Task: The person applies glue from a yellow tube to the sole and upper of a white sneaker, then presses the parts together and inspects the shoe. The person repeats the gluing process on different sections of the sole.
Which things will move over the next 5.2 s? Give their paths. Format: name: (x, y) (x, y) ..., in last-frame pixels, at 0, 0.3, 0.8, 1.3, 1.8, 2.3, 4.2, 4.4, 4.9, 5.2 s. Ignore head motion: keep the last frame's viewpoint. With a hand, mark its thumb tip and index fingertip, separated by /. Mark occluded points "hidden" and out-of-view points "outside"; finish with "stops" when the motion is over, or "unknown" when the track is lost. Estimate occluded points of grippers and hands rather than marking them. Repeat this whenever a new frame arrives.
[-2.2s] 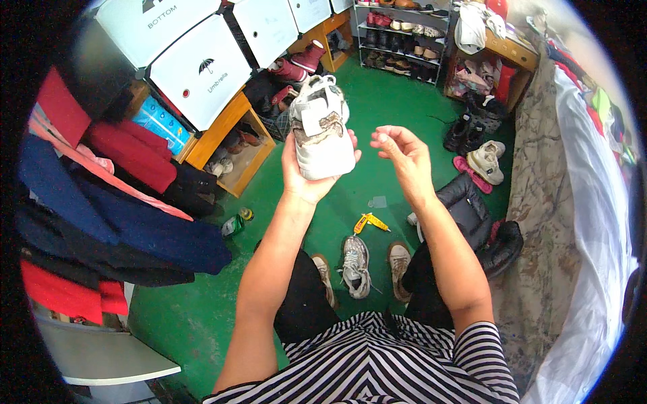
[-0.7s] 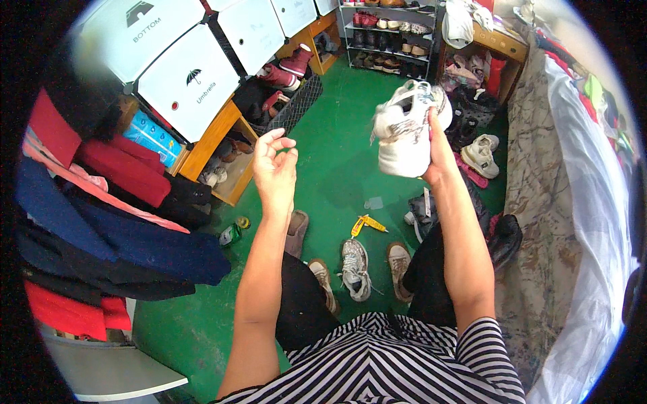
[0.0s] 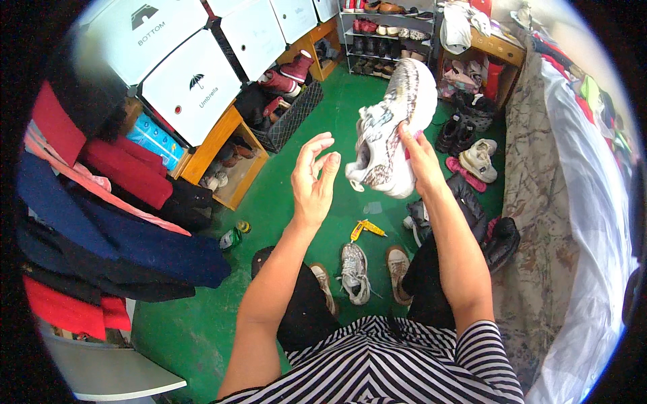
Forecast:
white glittery sneaker with pink accent: (394, 129) (364, 140) (318, 162) (334, 173) (352, 183) (364, 213) (360, 208) stops
left hand: (333, 155)/(329, 142) (333, 153)/(314, 129) (326, 201)/(296, 130) (352, 189)/(324, 144) (333, 166)/(330, 134) (307, 176)/(338, 148) (348, 172)/(341, 162) (348, 174)/(341, 164) (346, 172)/(350, 153) (346, 174)/(348, 152)
right hand: (400, 127)/(393, 125) (364, 162)/(389, 120) (342, 200)/(360, 130) (343, 206)/(351, 135) (361, 174)/(359, 138) (380, 155)/(328, 172) (356, 172)/(348, 151) (356, 171)/(350, 154) (362, 162)/(356, 147) (356, 167)/(351, 150)

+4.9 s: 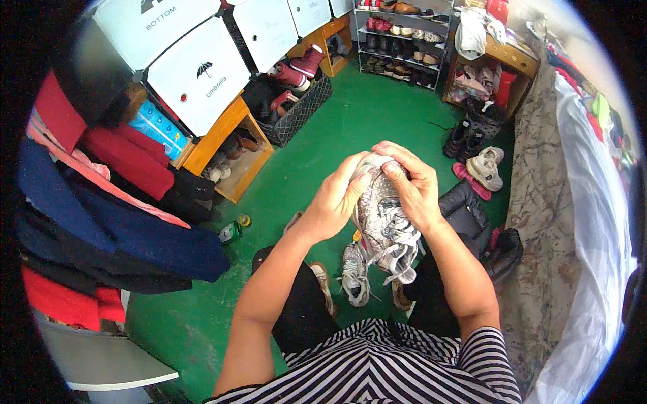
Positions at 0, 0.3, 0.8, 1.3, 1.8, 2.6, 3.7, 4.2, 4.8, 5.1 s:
white glittery sneaker with pink accent: (384, 214) (380, 215) (398, 208) (411, 204) (405, 200) (354, 178) (354, 184) (348, 177) (352, 178) (359, 184)
left hand: (365, 176)/(369, 156) (365, 178)/(367, 154) (320, 155)/(340, 135) (334, 159)/(335, 150) (332, 146)/(363, 155) (323, 137)/(356, 134) (321, 141)/(358, 142) (308, 139)/(350, 139) (314, 139)/(348, 134) (325, 140)/(363, 142)
right hand: (383, 167)/(377, 151) (376, 172)/(371, 153) (421, 134)/(408, 121) (440, 129)/(423, 116) (435, 129)/(423, 118) (388, 172)/(381, 158) (401, 194)/(395, 189) (446, 139)/(444, 134) (379, 203)/(387, 188) (389, 184)/(387, 177)

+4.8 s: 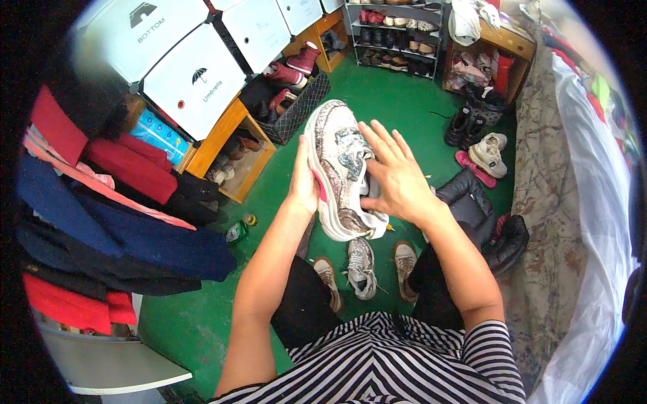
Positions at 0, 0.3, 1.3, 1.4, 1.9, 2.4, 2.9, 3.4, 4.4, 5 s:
white glittery sneaker with pink accent: (342, 170) (346, 175) (402, 178) (406, 172) (401, 175) (388, 173) (376, 126) (385, 165) (357, 169) (357, 174)
left hand: (300, 134)/(335, 127) (312, 134)/(350, 134) (347, 153)/(365, 167) (339, 154)/(351, 163) (317, 142)/(313, 152) (361, 164)/(369, 162) (364, 164)/(363, 148) (367, 167)/(380, 155) (376, 198)/(380, 168) (381, 184)/(386, 151)
right hand: (367, 192)/(374, 177) (373, 173)/(372, 166) (412, 134)/(404, 141) (415, 132)/(408, 139) (413, 130)/(409, 134) (390, 139)/(389, 142) (360, 170)/(361, 158) (421, 100)/(393, 107) (390, 113)/(364, 106) (391, 129)/(371, 111)

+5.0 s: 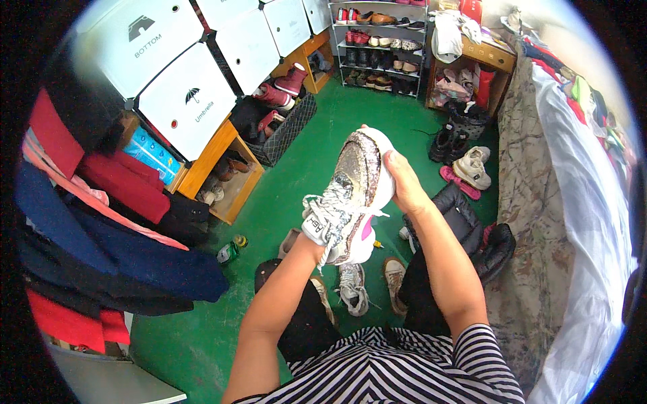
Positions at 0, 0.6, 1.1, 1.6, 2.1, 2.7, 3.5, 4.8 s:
white glittery sneaker with pink accent: (352, 195) (357, 196) (358, 196) (362, 202) (378, 186) (365, 197) (360, 192) (369, 190)
left hand: (374, 203)/(378, 172) (384, 182)/(379, 163) (388, 180)/(383, 159) (389, 185)/(388, 158) (351, 201)/(360, 188) (339, 171)/(331, 155) (371, 193)/(343, 162) (370, 196)/(367, 198)
right hand: (384, 152)/(363, 135) (370, 161)/(373, 151) (375, 157)/(375, 146) (389, 147)/(366, 140) (423, 124)/(402, 127) (385, 141)/(373, 136) (371, 160)/(365, 139) (377, 156)/(367, 138)

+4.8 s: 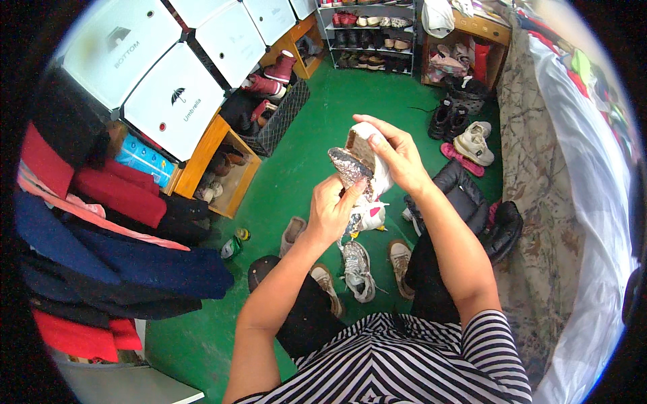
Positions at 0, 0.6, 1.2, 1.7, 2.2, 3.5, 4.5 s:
white glittery sneaker with pink accent: (361, 177) (344, 181) (331, 145) (331, 141) (342, 173) (327, 165) (288, 163)
left hand: (363, 182)/(360, 184) (329, 163)/(335, 163) (347, 170)/(340, 158) (361, 162)/(358, 152) (323, 160)/(295, 133) (310, 157)/(298, 140) (308, 165)/(270, 145)
right hand: (366, 139)/(355, 121) (367, 135)/(366, 143) (369, 140)/(357, 123) (359, 139)/(352, 151) (357, 140)/(350, 154) (348, 145)/(342, 155) (355, 155)/(355, 165)

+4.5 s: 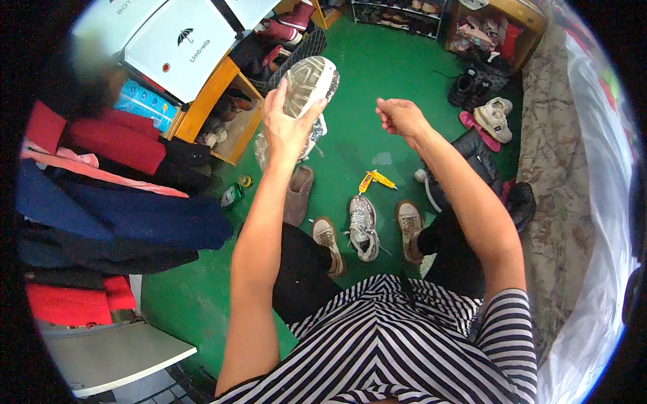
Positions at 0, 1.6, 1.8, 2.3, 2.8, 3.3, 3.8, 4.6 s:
white glittery sneaker with pink accent: (303, 101) (273, 143) (278, 139) (295, 143) (303, 142) (305, 143) (311, 155) (310, 153)
yellow glue tube: (383, 180) (364, 116) (334, 96) (262, 95) (290, 95) (309, 107) (318, 120) (313, 120)
left hand: (325, 105)/(285, 81) (260, 128)/(251, 113) (262, 121)/(261, 109) (293, 123)/(290, 108) (310, 125)/(303, 109) (308, 123)/(303, 109) (321, 131)/(318, 123) (320, 128)/(319, 122)
right hand: (376, 103)/(375, 113) (376, 118)/(373, 118) (370, 97)/(365, 96) (354, 100)/(325, 91) (361, 106)/(340, 100) (368, 118)/(349, 115) (361, 129)/(354, 127) (357, 132)/(350, 128)

